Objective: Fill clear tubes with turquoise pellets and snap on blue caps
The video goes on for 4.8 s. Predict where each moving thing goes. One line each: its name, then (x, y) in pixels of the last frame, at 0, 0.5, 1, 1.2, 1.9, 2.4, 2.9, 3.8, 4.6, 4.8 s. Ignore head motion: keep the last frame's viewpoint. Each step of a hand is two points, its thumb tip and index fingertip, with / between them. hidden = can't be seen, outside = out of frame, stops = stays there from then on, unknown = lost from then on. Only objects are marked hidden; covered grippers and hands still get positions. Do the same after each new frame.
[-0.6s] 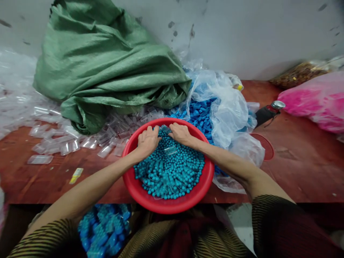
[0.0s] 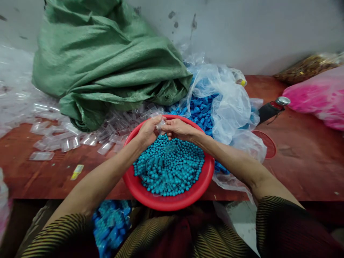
bunch of clear tubes: (161, 125) (161, 134) (155, 136) (154, 134) (158, 132) (156, 135) (156, 137) (149, 140) (160, 140) (161, 141)
left hand: (163, 117)/(166, 121) (162, 141)/(164, 125) (156, 144)/(153, 143) (152, 140)/(150, 138) (166, 137)/(161, 135) (158, 142)/(155, 138) (159, 145)/(156, 133) (156, 147)/(151, 136) (166, 148)/(160, 134) (167, 150)/(163, 130)
right hand: (158, 130)/(162, 131) (167, 137)/(167, 136) (158, 137)/(157, 138) (159, 133)/(158, 136) (155, 119)/(159, 126) (159, 131)/(156, 131) (159, 135)/(151, 127) (156, 137)/(153, 137) (166, 135)/(164, 130) (167, 136)/(166, 132)

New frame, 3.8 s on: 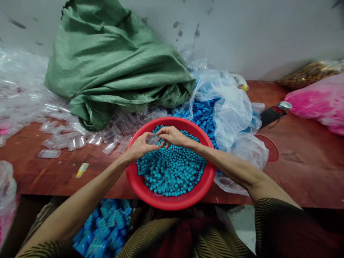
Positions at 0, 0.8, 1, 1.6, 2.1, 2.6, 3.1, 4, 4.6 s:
bunch of clear tubes: (153, 140) (163, 140) (164, 140) (165, 138) (162, 137) (160, 145) (168, 145) (178, 148) (174, 171)
left hand: (159, 146)/(155, 136) (169, 147)/(163, 134) (170, 150)/(166, 130) (171, 147)/(166, 132) (170, 146)/(166, 132) (160, 152)/(162, 142) (175, 148)/(175, 138) (186, 163)/(177, 141) (178, 184)/(175, 160)
right hand: (160, 137)/(156, 137) (169, 135)/(168, 130) (170, 136)/(169, 132) (172, 135)/(167, 133) (167, 137)/(163, 138) (180, 130)/(176, 130) (177, 126)/(171, 132) (179, 136)/(173, 136) (175, 163)/(171, 162)

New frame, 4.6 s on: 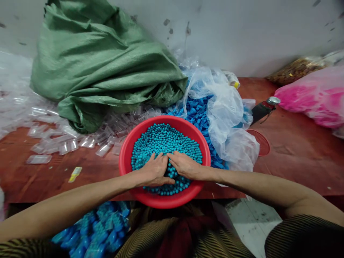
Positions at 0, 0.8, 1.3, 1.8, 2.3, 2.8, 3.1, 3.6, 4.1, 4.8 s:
bunch of clear tubes: hidden hidden hidden (138, 116) (145, 127) (154, 140) (154, 140) (154, 137) (151, 138) (158, 132)
left hand: (174, 183)/(171, 159) (118, 140)/(115, 145) unknown
right hand: (170, 162)/(167, 161) (170, 134)/(166, 135) (170, 136)/(166, 137) (164, 133)/(161, 135) (164, 127)/(159, 124) (168, 135)/(163, 132) (164, 149)/(161, 143) (166, 140)/(165, 142) (156, 137)/(151, 135) (165, 136)/(164, 134)

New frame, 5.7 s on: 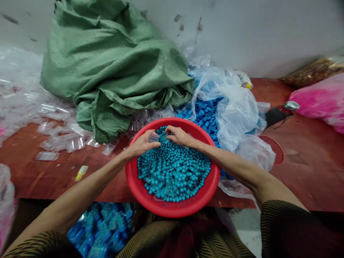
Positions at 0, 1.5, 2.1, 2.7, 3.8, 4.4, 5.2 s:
bunch of clear tubes: (154, 138) (168, 132) (167, 142) (169, 144) (172, 139) (165, 136) (166, 132)
left hand: (162, 144)/(158, 137) (176, 142)/(171, 127) (167, 149)/(169, 138) (172, 155)/(171, 139) (172, 149)/(171, 128) unknown
right hand: (166, 138)/(164, 135) (173, 131)/(170, 131) (184, 136)/(180, 133) (178, 137)/(176, 128) (178, 137)/(175, 132) (171, 137)/(167, 132) (166, 129)/(166, 133)

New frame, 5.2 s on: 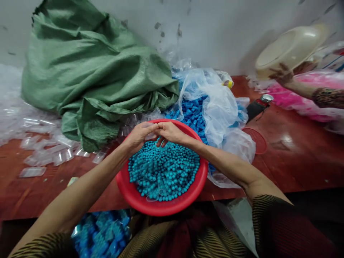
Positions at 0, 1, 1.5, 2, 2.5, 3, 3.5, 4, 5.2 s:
bunch of clear tubes: (152, 133) (157, 141) (149, 130) (153, 143) (152, 142) (153, 143) (156, 144) (158, 142) (154, 137)
left hand: (160, 125)/(156, 128) (162, 136)/(157, 136) (152, 121)/(153, 124) (156, 148)/(155, 140) (159, 148)/(155, 136) (157, 150)/(155, 140) (161, 153)/(160, 139) (163, 149)/(160, 137) (156, 137)/(160, 131)
right hand: (153, 131)/(153, 135) (156, 134)/(155, 136) (149, 132)/(145, 121) (158, 143)/(157, 142) (159, 138)/(154, 134) (173, 139)/(171, 138) (171, 139)/(170, 138) (165, 134)/(159, 131) (152, 149)/(150, 127)

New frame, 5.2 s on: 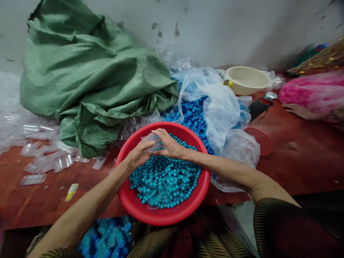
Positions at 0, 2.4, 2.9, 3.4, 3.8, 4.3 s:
bunch of clear tubes: (153, 142) (159, 152) (161, 150) (159, 152) (163, 149) (159, 146)
left hand: (155, 142)/(159, 135) (170, 156)/(166, 142) (170, 158)/(162, 139) (169, 158)/(164, 143) (168, 160)/(161, 140) (165, 159)/(159, 138)
right hand: (152, 154)/(149, 131) (159, 138)/(159, 140) unknown

